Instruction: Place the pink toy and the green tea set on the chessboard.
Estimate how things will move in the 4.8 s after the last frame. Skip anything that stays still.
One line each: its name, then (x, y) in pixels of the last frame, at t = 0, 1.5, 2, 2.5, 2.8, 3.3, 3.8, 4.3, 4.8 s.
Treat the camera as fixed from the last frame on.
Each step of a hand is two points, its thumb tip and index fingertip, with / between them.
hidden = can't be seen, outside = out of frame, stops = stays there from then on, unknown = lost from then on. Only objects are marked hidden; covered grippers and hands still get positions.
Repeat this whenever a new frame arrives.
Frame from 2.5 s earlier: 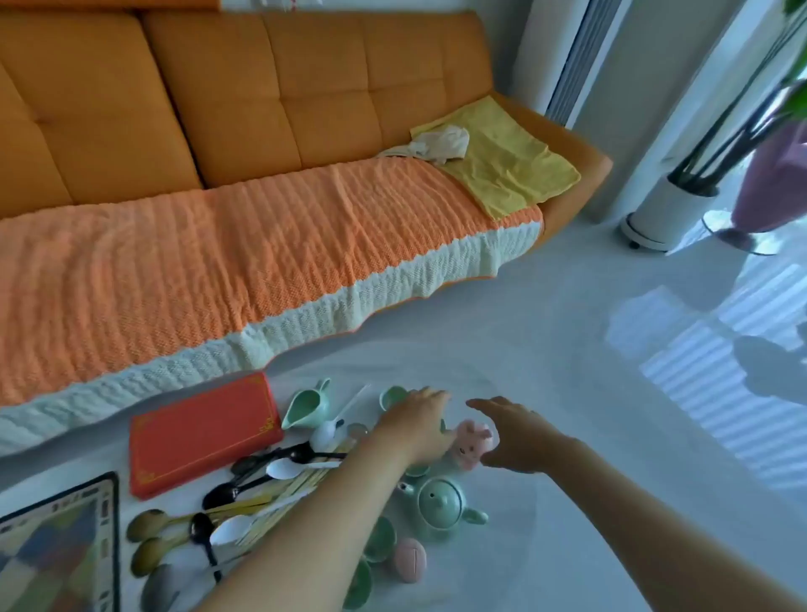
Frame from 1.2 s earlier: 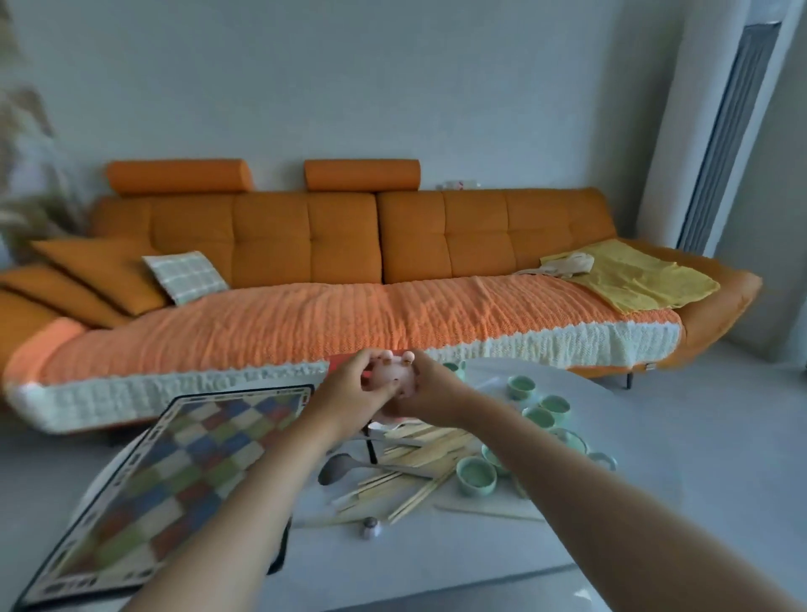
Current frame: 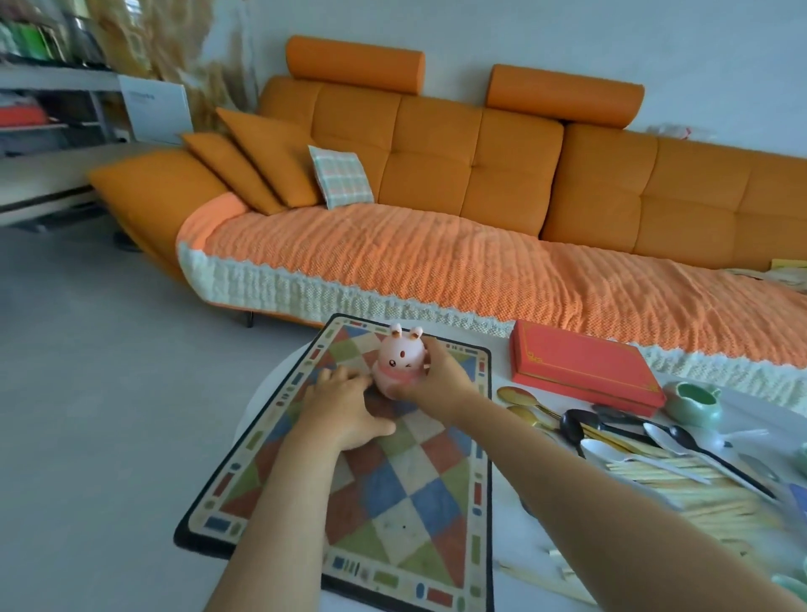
pink bunny toy: (401, 361) (368, 329) stops
green tea pitcher: (692, 404) (692, 404) (694, 400) (631, 375) (508, 379) (427, 379) (414, 356) (408, 348) (411, 348)
left hand: (394, 420)/(373, 372) (711, 398)/(697, 367) (701, 402)/(705, 379) (642, 385)/(633, 354) (514, 391)/(523, 368) (387, 342)/(368, 331) (385, 337)/(342, 310) (379, 345)/(340, 318) (492, 382)/(487, 367)
right hand: (384, 383)/(406, 350) (715, 407)/(705, 365) (699, 419)/(692, 375) (634, 398)/(625, 364) (506, 407)/(500, 363) (428, 396)/(427, 345) (412, 371)/(415, 325) (399, 359)/(418, 318) (525, 414)/(517, 389)

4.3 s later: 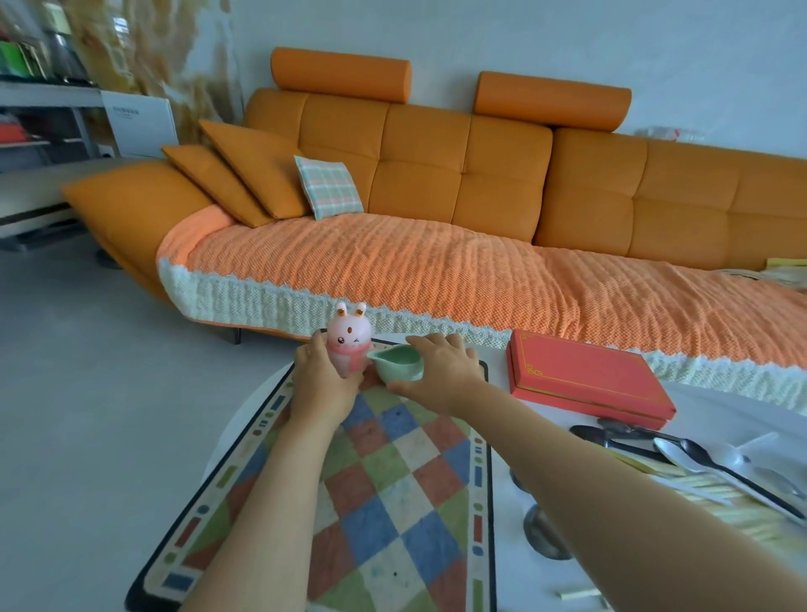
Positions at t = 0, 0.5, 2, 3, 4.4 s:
green teapot: outside outside outside (449, 487) (337, 395)
left hand: (367, 361)/(324, 334) (490, 401)/(484, 385) outside (431, 457)/(432, 429) (330, 415)/(317, 370)
right hand: (389, 377)/(408, 332) (528, 437)/(518, 408) outside (450, 543)/(442, 432) (342, 417)/(351, 367)

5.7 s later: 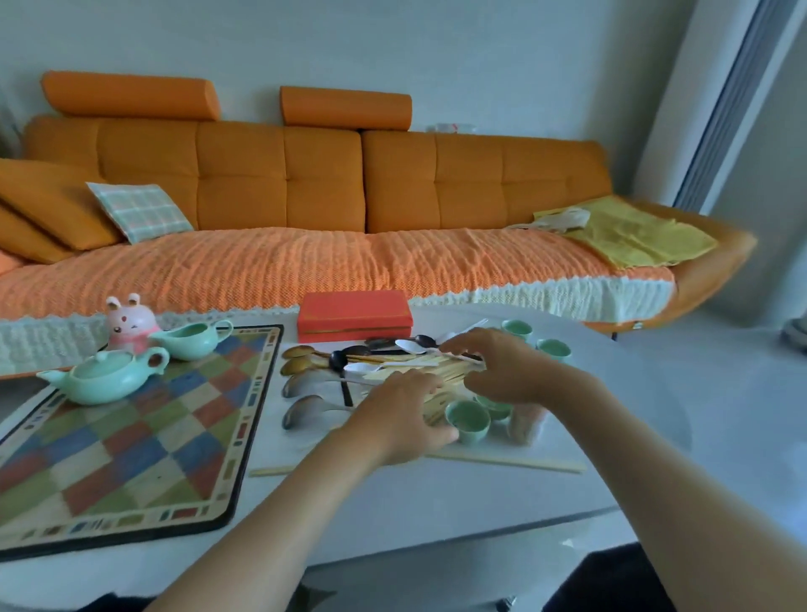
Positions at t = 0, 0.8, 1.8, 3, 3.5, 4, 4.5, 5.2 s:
green teacup: (468, 420) (465, 400) (273, 387) (67, 427) (54, 423) (45, 426) stops
green teacup: (496, 408) (496, 398) (320, 384) (152, 405) (125, 408) (120, 410) stops
pink-lidded toothpick holder: (527, 423) (527, 423) (527, 423) (527, 423) (527, 423) (527, 423) (527, 423) (510, 368)
left hand: (458, 428)/(447, 381) (486, 411)/(470, 376) (294, 399)/(279, 360) (71, 434)/(47, 435) (59, 432)/(33, 428) (135, 368)/(123, 351) (464, 373)/(467, 346) (520, 398)/(512, 365)
right hand: (471, 380)/(438, 349) (503, 397)/(493, 346) (310, 410)/(293, 369) (135, 428)/(146, 372) (92, 423)/(131, 371) (176, 395)/(185, 356) (481, 367)/(466, 337) (495, 384)/(508, 341)

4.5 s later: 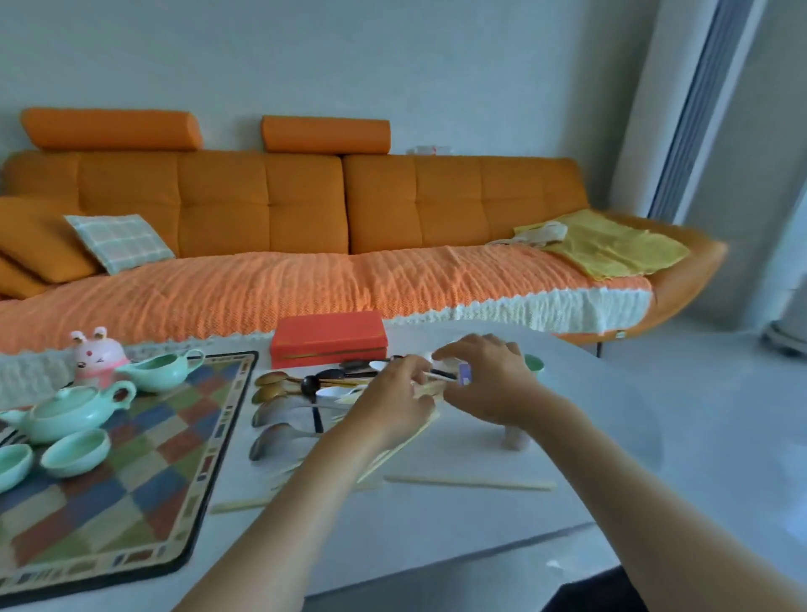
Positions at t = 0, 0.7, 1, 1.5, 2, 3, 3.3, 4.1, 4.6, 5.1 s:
pink-lidded toothpick holder: (516, 437) (478, 386) (402, 376) (231, 368) (218, 361) (216, 354) stops
small white cap-like object: (308, 506) (308, 506) (308, 506) (308, 506) (308, 506) (308, 506) (308, 506) (226, 407) (125, 456) (97, 479)
left hand: (431, 393)/(434, 366) (489, 416)/(481, 383) (421, 395)/(413, 363) (198, 372)/(205, 345) (141, 374)/(169, 361) (260, 401)/(260, 404) (283, 474)/(277, 468) (234, 404)/(231, 398) (79, 435)/(97, 409) (90, 493)/(98, 480)
right hand: (447, 387)/(433, 357) (464, 403)/(477, 358) (394, 392)/(398, 367) (220, 380)/(230, 356) (211, 372)/(222, 350) (279, 399)/(261, 401) (304, 504)/(286, 485) (231, 421)/(231, 406) (117, 468)/(129, 454) (88, 484)/(104, 478)

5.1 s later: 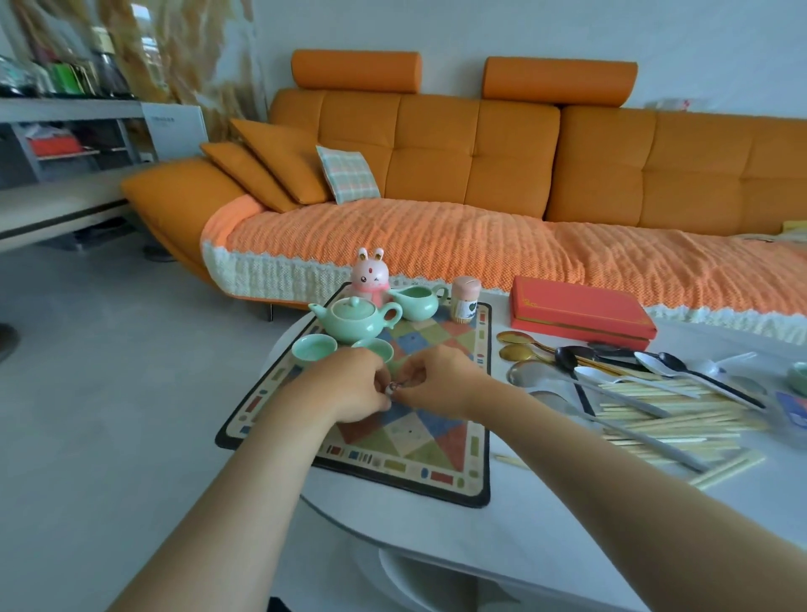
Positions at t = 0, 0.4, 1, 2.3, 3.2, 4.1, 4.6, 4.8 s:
green teacup: outside outside outside (649, 379) (306, 403) (293, 392) (293, 392) (295, 381)
green teacup: outside outside hidden (709, 379) (355, 404) stops
left hand: (389, 400)/(390, 389) (476, 349)/(482, 346) outside (669, 408)/(654, 360) (321, 418)/(313, 395) (330, 347)/(301, 331) (321, 340)/(280, 319) (317, 404)/(287, 364)
right hand: (387, 391)/(393, 389) (494, 371)/(489, 363) outside (704, 403)/(703, 353) (335, 436)/(351, 383) (365, 360)/(389, 325) (362, 347)/(385, 319) (335, 413)/(362, 365)

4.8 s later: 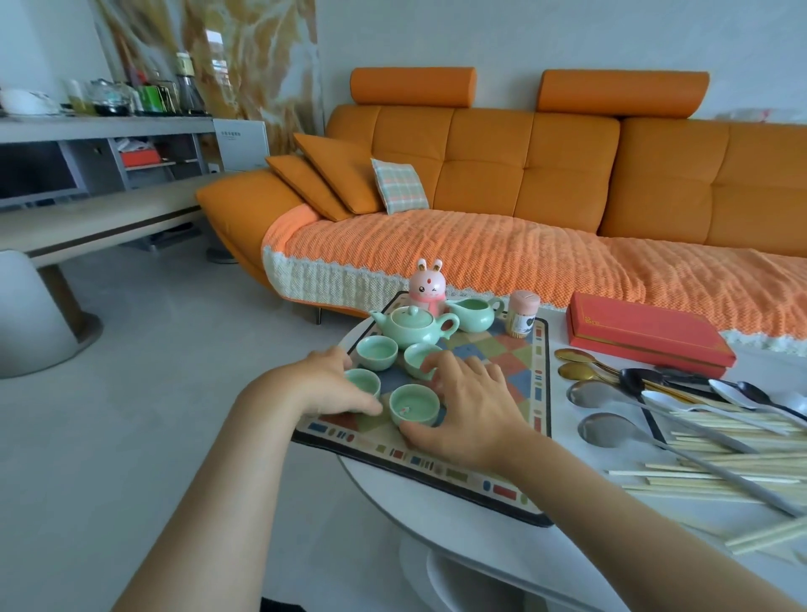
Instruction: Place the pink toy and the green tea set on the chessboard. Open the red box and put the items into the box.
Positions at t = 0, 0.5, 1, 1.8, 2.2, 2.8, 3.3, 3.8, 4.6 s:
green teacup: outside outside outside outside outside (688, 368) (501, 353) (472, 347) (474, 349)
left hand: (383, 408)/(351, 367) (398, 376)/(358, 336) (692, 374)/(679, 360) outside outside (687, 386)/(687, 349) (458, 350)/(448, 323) (447, 352)/(424, 331) (626, 323)/(607, 294)
right hand: (402, 417)/(425, 373) (421, 391)/(439, 356) (713, 400)/(698, 386) outside outside (674, 388)/(668, 355) (495, 364)/(502, 328) (458, 351)/(476, 324) (680, 352)/(669, 327)

